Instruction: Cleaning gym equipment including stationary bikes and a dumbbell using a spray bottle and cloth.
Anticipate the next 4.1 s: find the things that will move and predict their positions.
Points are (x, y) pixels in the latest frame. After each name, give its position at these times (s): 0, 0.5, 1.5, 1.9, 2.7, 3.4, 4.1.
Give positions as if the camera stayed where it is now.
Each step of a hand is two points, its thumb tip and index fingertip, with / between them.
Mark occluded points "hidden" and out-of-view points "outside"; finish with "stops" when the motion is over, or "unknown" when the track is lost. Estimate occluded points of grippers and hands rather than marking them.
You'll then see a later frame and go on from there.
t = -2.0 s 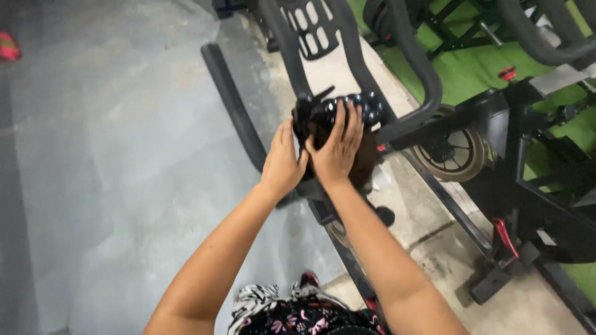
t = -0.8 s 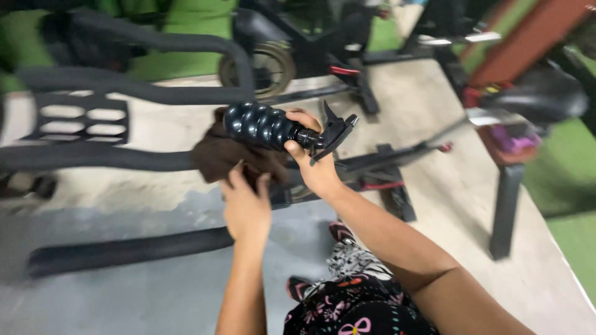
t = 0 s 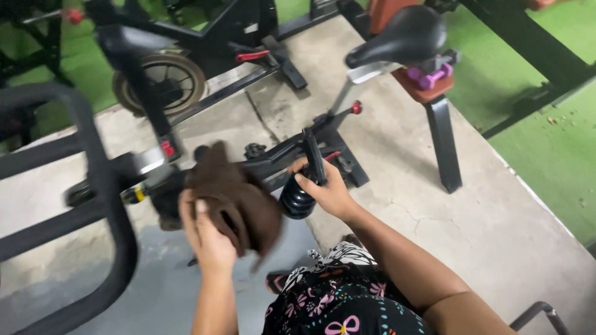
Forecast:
black ribbed spray bottle: (303, 186) (427, 170) (471, 133) (504, 100) (487, 26) (427, 64) (450, 40)
brown cloth: (235, 203) (384, 163) (453, 102) (486, 75) (435, 97) (385, 134) (408, 99)
left hand: (199, 205)/(198, 190) (377, 166)/(366, 160) (446, 100)/(453, 83) (481, 76)/(493, 65) (443, 97)/(439, 80) (437, 103)/(391, 78) (443, 77)/(418, 52)
right hand: (297, 177)/(296, 172) (417, 166)/(418, 161) (465, 131)/(472, 124) (493, 103)/(500, 90) (480, 23)/(479, 12) (427, 50)/(418, 41) (447, 72)/(444, 17)

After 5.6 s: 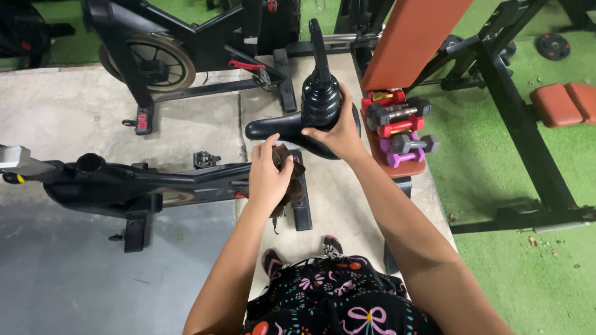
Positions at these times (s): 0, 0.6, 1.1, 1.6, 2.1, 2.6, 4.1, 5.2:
brown cloth: (291, 181) (301, 188) (349, 220) (408, 201) (407, 189) (400, 175) (392, 117) (354, 211)
black hex dumbbell with chrome handle: (399, 113) (399, 113) (399, 113) (399, 113) (399, 113) (399, 113) (406, 130) (375, 208)
left hand: (291, 158)/(276, 135) (293, 170)/(294, 155) (346, 211)/(355, 202) (397, 201)/(395, 182) (394, 188)/(395, 177) (391, 174)/(392, 171) (391, 128)/(388, 125) (341, 207)/(334, 199)
right hand: (304, 134)/(340, 83) (321, 161)/(352, 131) (348, 222)/(356, 195) (413, 195)/(410, 185) (418, 189)/(416, 177) (414, 177)/(406, 160) (407, 127)/(406, 128) (362, 202)/(364, 208)

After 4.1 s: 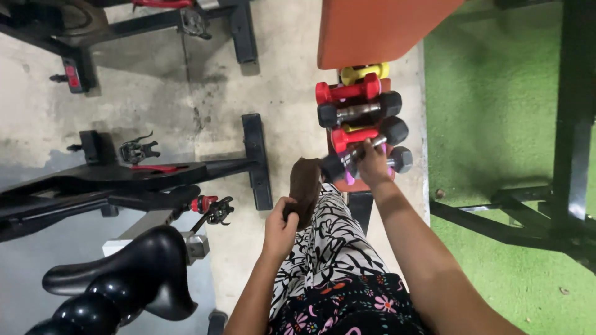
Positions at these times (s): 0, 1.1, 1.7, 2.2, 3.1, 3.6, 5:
brown cloth: (304, 189) (256, 266) outside outside outside outside outside
black hex dumbbell with chrome handle: (365, 149) (257, 315) outside outside outside outside outside
left hand: (294, 213)/(295, 203) (209, 323)/(204, 311) outside outside outside outside outside
right hand: (369, 141)/(367, 142) (246, 303)/(253, 302) outside outside outside outside outside

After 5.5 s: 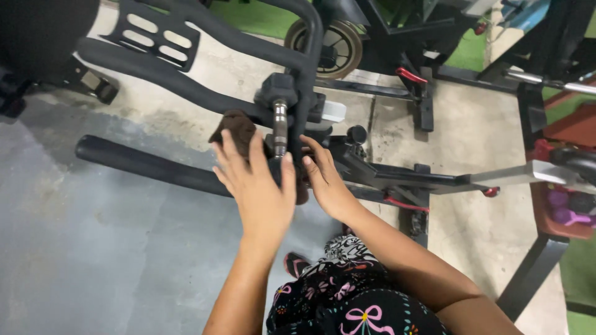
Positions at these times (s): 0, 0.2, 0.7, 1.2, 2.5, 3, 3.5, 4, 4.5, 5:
black ribbed spray bottle: outside outside outside outside (389, 170) (347, 159) (348, 148) (352, 138) (239, 29) (192, 15)
black hex dumbbell with chrome handle: (279, 130) (279, 130) (279, 130) (279, 130) (279, 130) (285, 113) (281, 125) (286, 131) stops
left hand: (288, 158)/(254, 130) (342, 170)/(328, 138) (527, 187)/(519, 151) outside (319, 115)/(283, 92) (299, 135)/(272, 107) (284, 127)/(268, 116) (281, 128)/(283, 134) (298, 136)/(287, 135) (290, 137)/(284, 142)
right hand: (306, 158)/(304, 137) (324, 166)/(319, 141) (514, 177)/(533, 157) outside (386, 155)/(390, 150) (332, 150)/(312, 127) (337, 152)/(310, 138) (334, 141)/(308, 127) outside outside

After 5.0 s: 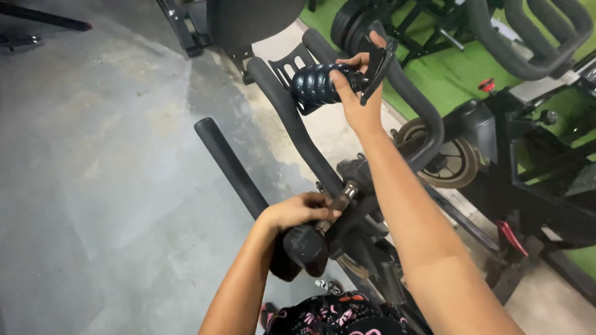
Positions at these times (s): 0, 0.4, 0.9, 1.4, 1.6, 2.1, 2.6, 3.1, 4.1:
black ribbed spray bottle: (328, 84) (316, 70) (307, 69) (284, 58) (284, 60) (304, 84) stops
brown cloth: (287, 262) (287, 262) (287, 262) (287, 262) (287, 262) (287, 262) (296, 258) (310, 239) (315, 216)
black hex dumbbell with chrome handle: (333, 210) (334, 209) (335, 209) (335, 210) (333, 210) (326, 215) (336, 209) (341, 198) (341, 198)
left hand: (336, 215)/(329, 213) (335, 215)/(336, 215) (337, 215)/(335, 214) (336, 216)/(335, 214) (334, 216)/(334, 214) (325, 195)/(330, 196) (301, 206)/(302, 196) (322, 242)/(319, 209) (301, 197)/(308, 206)
right hand: (338, 70)/(376, 36) (315, 41)/(362, 7) (288, 68)/(304, 10) (277, 89)/(294, 31) (281, 92)/(300, 38) (306, 159)/(318, 124) (318, 213)/(299, 176) (331, 265)/(328, 245) (341, 205)/(338, 195)

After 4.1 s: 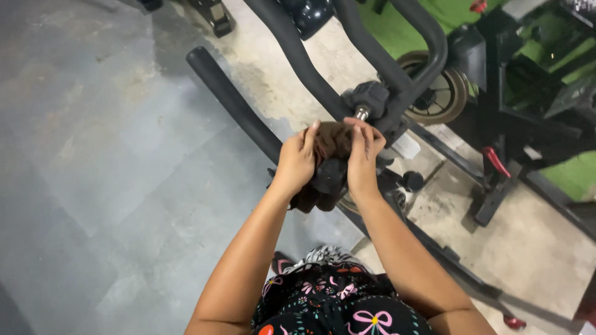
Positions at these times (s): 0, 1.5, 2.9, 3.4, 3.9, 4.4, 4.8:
brown cloth: (328, 149) (316, 191) (314, 179) (342, 178) (322, 181) (294, 175) (294, 175)
left hand: (318, 124)/(323, 136) (315, 233)/(307, 222) (271, 150)/(297, 134) (356, 168)/(346, 157) (304, 144)/(301, 142) (228, 197)/(230, 190) (294, 209)/(284, 199)
right hand: (356, 130)/(351, 123) (330, 133)/(325, 139) (330, 131)/(329, 142) (335, 136)/(336, 141) stops

